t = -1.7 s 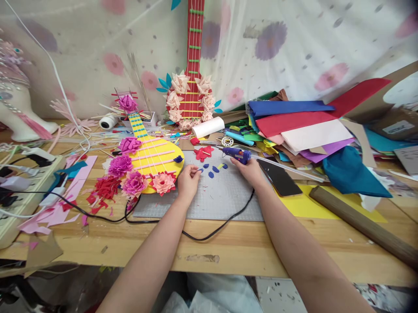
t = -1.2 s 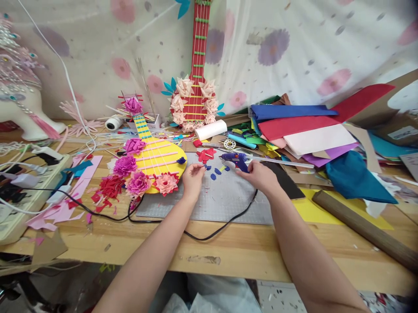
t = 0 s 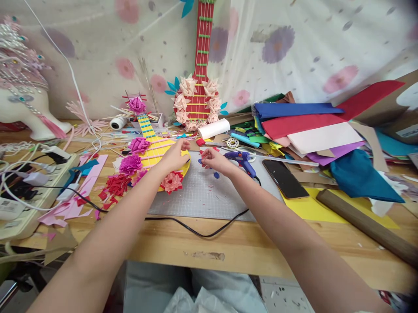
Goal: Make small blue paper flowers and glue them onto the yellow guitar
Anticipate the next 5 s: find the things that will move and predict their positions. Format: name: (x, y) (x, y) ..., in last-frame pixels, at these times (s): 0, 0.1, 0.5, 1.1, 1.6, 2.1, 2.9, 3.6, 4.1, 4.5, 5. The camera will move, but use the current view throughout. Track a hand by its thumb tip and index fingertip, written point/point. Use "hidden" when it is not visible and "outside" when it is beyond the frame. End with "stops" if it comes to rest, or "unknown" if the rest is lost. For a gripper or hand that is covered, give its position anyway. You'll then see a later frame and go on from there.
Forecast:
small blue paper petal: (200, 161) (201, 160) (196, 160) (191, 158) (190, 162) (188, 161) (187, 160) (187, 160) (186, 160) hidden hidden
left hand: (186, 156)/(189, 147) (187, 160)/(194, 151) (181, 164)/(192, 155) (188, 166)/(191, 155) (184, 161)/(190, 154) (184, 162)/(189, 153) (185, 162)/(189, 150) (185, 161)/(189, 149) (181, 138)/(180, 126) (204, 177)/(210, 168) (203, 177)/(206, 167)
right hand: (200, 162)/(202, 156) (201, 161)/(202, 154) (195, 160)/(197, 152) (193, 161)/(193, 153) (189, 164)/(192, 158) (188, 164)/(192, 159) (190, 164)/(191, 155) (189, 163)/(190, 155) (198, 158)/(201, 150) (224, 171)/(224, 168) (219, 171)/(220, 166)

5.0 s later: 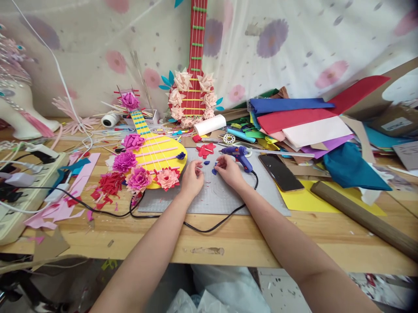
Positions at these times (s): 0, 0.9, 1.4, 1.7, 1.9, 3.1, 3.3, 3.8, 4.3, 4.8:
blue hot glue gun: (238, 154) (238, 154) (238, 154) (238, 154) (237, 155) (227, 164) (227, 163) (228, 162) (233, 154) (234, 156)
small blue paper petal: (216, 165) (208, 166) (209, 166) (208, 167) (207, 166) (205, 167) (204, 166) (204, 166) (207, 165) (183, 144)
left hand: (200, 173)/(202, 164) (210, 170)/(204, 165) (207, 169)/(207, 166) (207, 168)/(199, 164) (206, 168)/(198, 164) (203, 168)/(195, 164) (203, 168)/(195, 164) (203, 168)/(195, 164) (205, 168)/(197, 164) (183, 148)/(172, 145)
right hand: (216, 167)/(217, 162) (209, 167)/(213, 162) (209, 170)/(212, 163) (227, 169)/(230, 168) unknown

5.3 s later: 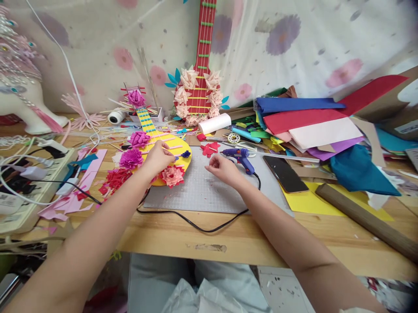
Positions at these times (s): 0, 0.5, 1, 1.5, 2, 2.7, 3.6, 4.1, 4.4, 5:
small blue paper petal: hidden hidden hidden hidden hidden hidden (218, 170) (215, 166) (213, 163) (212, 163)
left hand: (176, 160)/(169, 149) (181, 161)/(176, 149) (183, 159)/(175, 147) (186, 153)/(180, 146) (185, 152)/(179, 145) unknown
right hand: (206, 168)/(210, 166) (200, 159)/(202, 157) (201, 159)/(203, 158) (197, 165)/(194, 159) (195, 164)/(188, 158) (207, 159)/(204, 157) (219, 170)/(215, 164) (216, 163)/(218, 161) (214, 166)/(216, 162) (217, 163)/(220, 161)

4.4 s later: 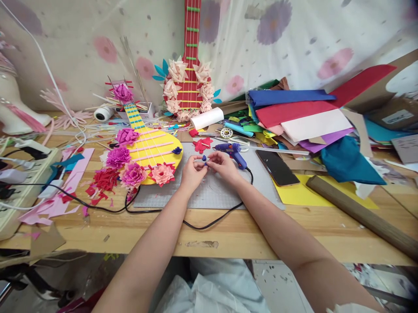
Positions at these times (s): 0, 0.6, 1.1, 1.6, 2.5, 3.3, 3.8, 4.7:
blue hot glue gun: (231, 151) (231, 151) (231, 151) (231, 151) (227, 156) (223, 158) (224, 157) (234, 147)
left hand: (209, 167)/(202, 159) (199, 168)/(201, 158) (203, 159)/(205, 160) (204, 162)/(197, 159) (198, 161)/(197, 159) (197, 161)/(197, 160) (198, 161)/(198, 160) (203, 159)/(201, 159)
right hand: (206, 162)/(209, 158) (209, 159)/(212, 157) (208, 161)/(207, 157) (222, 167)/(219, 161) (223, 164)/(227, 165) (220, 165)/(222, 166) (220, 164)/(222, 164) (230, 152)/(239, 151)

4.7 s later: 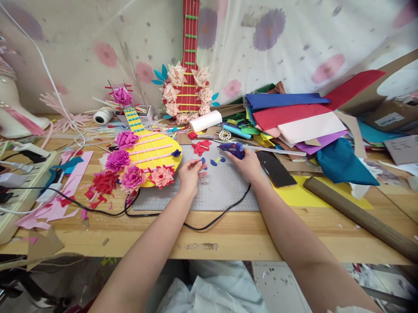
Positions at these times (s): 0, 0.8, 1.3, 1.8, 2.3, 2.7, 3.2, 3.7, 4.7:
small blue paper petal: (203, 161) (196, 157) (181, 159) (179, 158) (178, 156) (178, 155) (178, 154) (178, 154) hidden
left hand: (202, 161)/(200, 161) (198, 160)/(197, 160) (158, 143)/(153, 134) (173, 162)/(172, 139) (177, 159)/(179, 137) (175, 157)/(182, 137) (175, 157)/(182, 138) (171, 148)/(177, 132) (198, 170)/(199, 161)
right hand: (229, 154)/(238, 153) (197, 157)/(199, 159) (180, 162)/(184, 158) (180, 160)/(184, 154) (184, 155)/(187, 149) (185, 153)/(188, 147) (185, 155)/(187, 149) (194, 155)/(197, 149) (207, 166)/(204, 165)

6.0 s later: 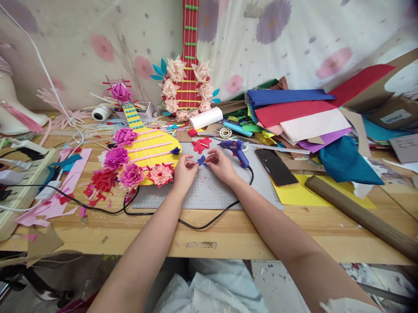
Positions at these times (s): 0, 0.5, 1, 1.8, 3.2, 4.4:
blue hot glue gun: (235, 149) (235, 149) (235, 149) (224, 156) (223, 156) (229, 147)
right hand: (208, 164)/(208, 154) (204, 163)/(205, 155) (236, 167)/(241, 167) (219, 163)/(226, 167) (219, 163)/(225, 166) (225, 151)/(232, 151)

